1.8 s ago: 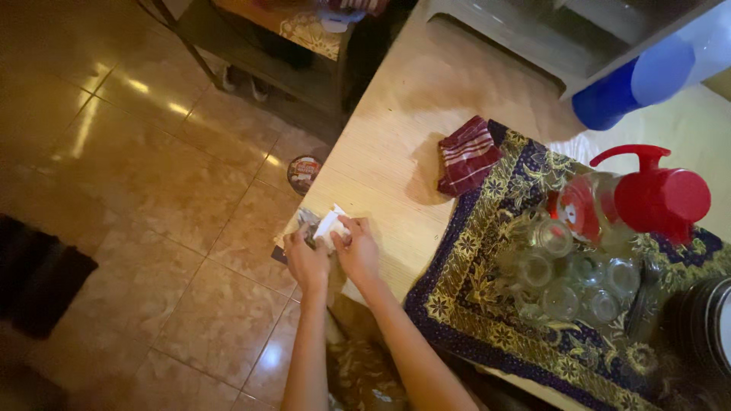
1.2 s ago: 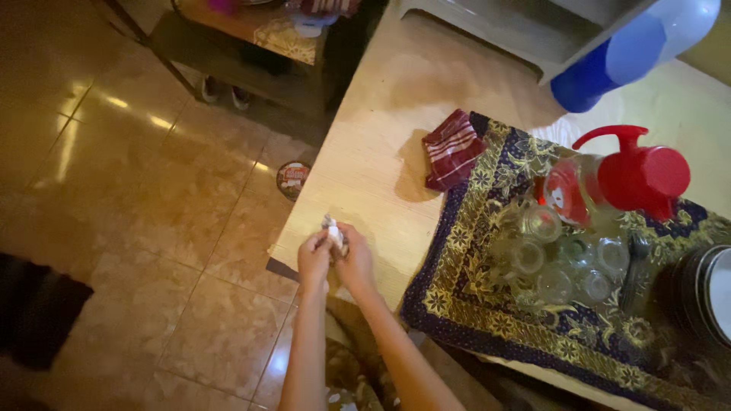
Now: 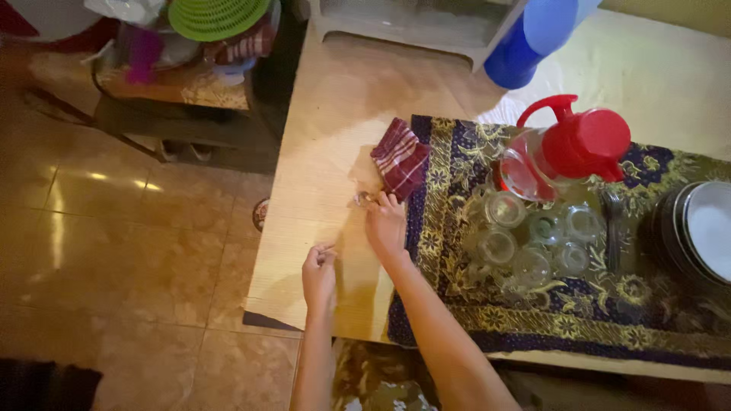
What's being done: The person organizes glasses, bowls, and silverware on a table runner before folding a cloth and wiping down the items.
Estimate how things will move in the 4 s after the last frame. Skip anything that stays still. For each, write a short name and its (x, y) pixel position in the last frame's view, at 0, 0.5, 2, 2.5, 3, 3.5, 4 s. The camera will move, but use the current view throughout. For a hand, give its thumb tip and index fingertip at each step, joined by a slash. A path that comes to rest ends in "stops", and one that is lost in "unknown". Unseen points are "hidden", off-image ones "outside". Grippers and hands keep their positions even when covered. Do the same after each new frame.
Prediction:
crumpled white tissue: (367, 200) (376, 241) hidden (400, 245) stops
maroon plaid cloth: (400, 158) (400, 158) (410, 219) (457, 288) (517, 327) (570, 320) (598, 276)
left hand: (333, 252)/(334, 246) (361, 230)/(363, 226) (387, 209)/(389, 202) (428, 279)/(404, 269) (493, 294)/(482, 296) (557, 281)/(539, 282) (573, 242)/(552, 209)
right hand: (373, 213)/(365, 204) (391, 229)/(390, 220) (403, 261)/(412, 197) (464, 299)/(477, 276) (537, 319)/(532, 292) (586, 288)/(570, 285) (595, 244)/(592, 226)

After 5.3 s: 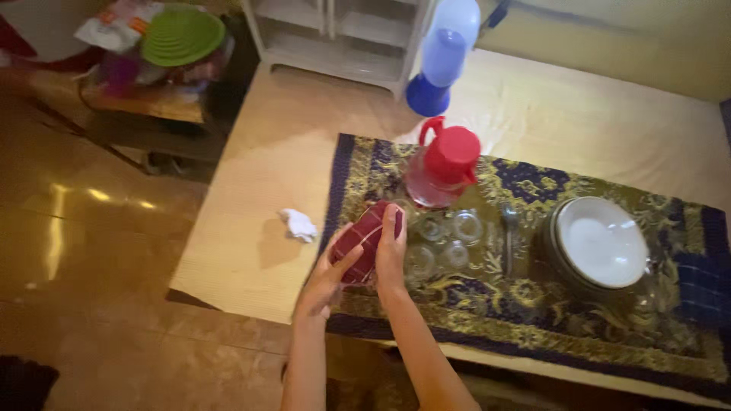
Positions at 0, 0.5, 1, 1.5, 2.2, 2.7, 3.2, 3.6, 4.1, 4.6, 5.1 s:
maroon plaid cloth: (364, 242) (226, 251) (162, 221) (144, 139) (124, 35) (124, 41) (124, 41) (124, 41) hidden hidden hidden
left hand: (352, 246)/(354, 228) (214, 256)/(214, 225) (144, 239)/(139, 210) (138, 188)/(153, 188) (114, 75)/(114, 67) (130, 82)/(136, 76) (165, 98)/(175, 93) (240, 160)/(251, 156) (333, 234)/(343, 230) (362, 254)/(370, 251) (395, 255)/(402, 252)
right hand: (393, 212)/(387, 209) (259, 240)/(266, 230) (196, 217)/(213, 205) (178, 161)/(197, 143) (157, 65)/(177, 58) (153, 69)/(181, 71) (190, 89)/(194, 89) (277, 166)/(272, 162) (360, 245)/(356, 237) (399, 281)/(397, 270) (470, 292)/(468, 283)

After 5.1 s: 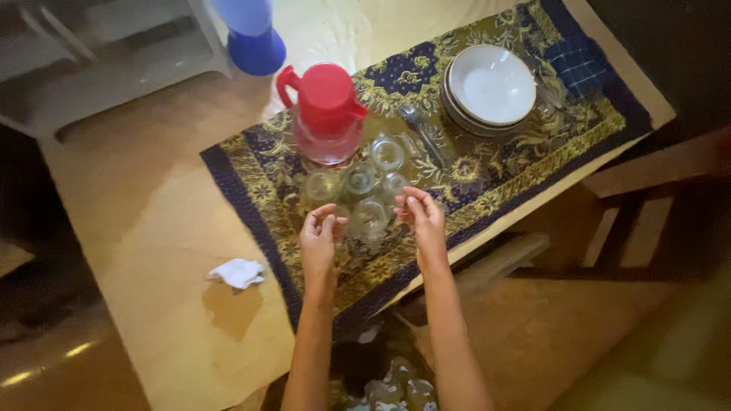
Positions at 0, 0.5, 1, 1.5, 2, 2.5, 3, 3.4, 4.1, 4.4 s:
clear glass mug: (369, 218) (369, 218) (369, 218) (369, 218) (371, 217) (378, 228) (386, 228) stops
small clear glass: (394, 186) (397, 182) (395, 186) (398, 193) (399, 191) (400, 188) (397, 193) (395, 196) (400, 209) (402, 212)
left hand: (330, 216)/(333, 208) (363, 197)/(359, 191) (367, 197)/(361, 190) (364, 197)/(360, 189) (348, 218)/(302, 222) (354, 212)/(306, 220) (355, 230)/(307, 221) (358, 228)/(314, 217) (361, 228)/(318, 217) (363, 226)/(320, 215)
right hand: (412, 198)/(405, 192) (380, 190)/(408, 168) (390, 205)/(398, 166) (407, 217)/(389, 179) (385, 234)/(366, 194) (399, 239)/(365, 213) (407, 231)/(374, 190) (401, 217)/(384, 176) (413, 225)/(388, 191) (404, 198)/(380, 164)

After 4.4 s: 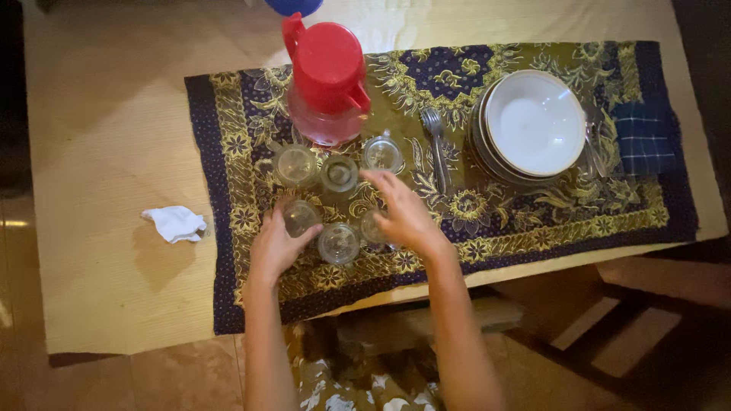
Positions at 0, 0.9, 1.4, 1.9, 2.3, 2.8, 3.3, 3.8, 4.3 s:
small greenish glass: (339, 174) (337, 194) stops
clear glass mug: (383, 155) (383, 155) (383, 155) (383, 155) (376, 161) (370, 167) stops
left hand: (322, 227)/(286, 196) (306, 219)/(289, 194) (297, 214)/(293, 201) (286, 176)/(261, 167) (318, 172)/(278, 149) (321, 165)/(294, 136) (318, 180)/(301, 159) (365, 138)/(368, 140) (475, 140)/(478, 136)
right hand: (375, 218)/(364, 171) (340, 216)/(334, 172) (331, 223)/(332, 176) (339, 196)/(351, 169) (391, 186)/(385, 144) (375, 192)/(381, 140) (375, 196)/(388, 147) (414, 160)/(425, 132) (524, 165)/(504, 155)

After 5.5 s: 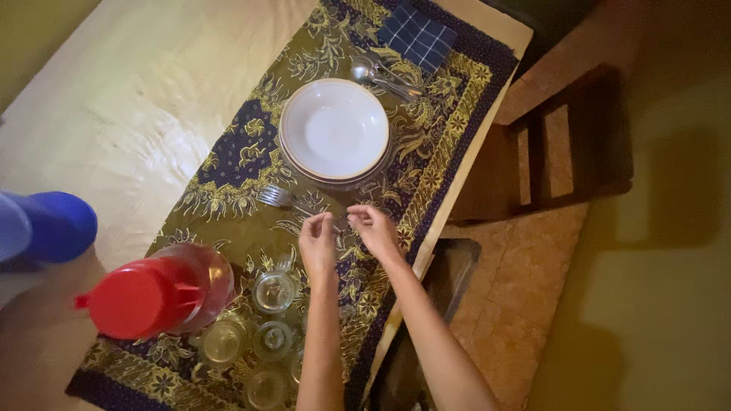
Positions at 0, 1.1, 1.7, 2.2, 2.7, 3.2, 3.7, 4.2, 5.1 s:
bunch of metal forks: (294, 204) (299, 204) (295, 206) (295, 204) (296, 204) (301, 212) (302, 217) (302, 232) (298, 213)
left hand: (329, 216)/(330, 215) (321, 223)/(318, 213) (318, 222)/(322, 212) (318, 222)/(311, 211) (315, 219)/(322, 214) (308, 218)/(315, 216) (293, 206)/(309, 203) (290, 216)/(305, 208) (290, 198)/(299, 202)
right hand: (351, 218)/(349, 211) (323, 222)/(326, 208) (320, 220)/(318, 211) (325, 220)/(320, 212) (332, 226)/(325, 214) (338, 236)/(328, 217) (330, 250)/(326, 228) (343, 230)/(333, 223) (324, 233)/(318, 211)

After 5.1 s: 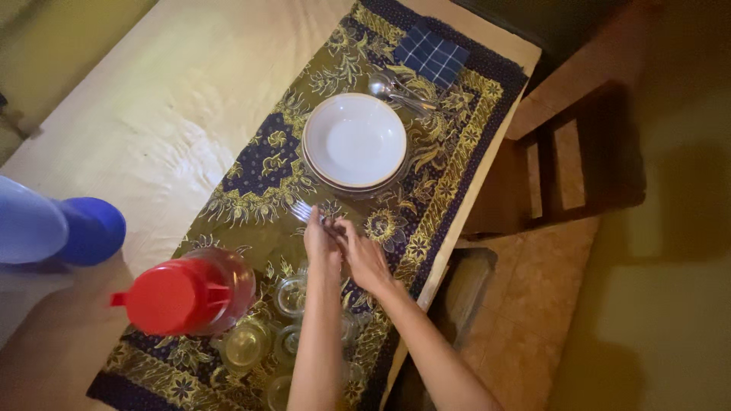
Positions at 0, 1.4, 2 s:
left hand: (313, 209)/(321, 213) (325, 210)/(294, 215) (326, 215)/(298, 218)

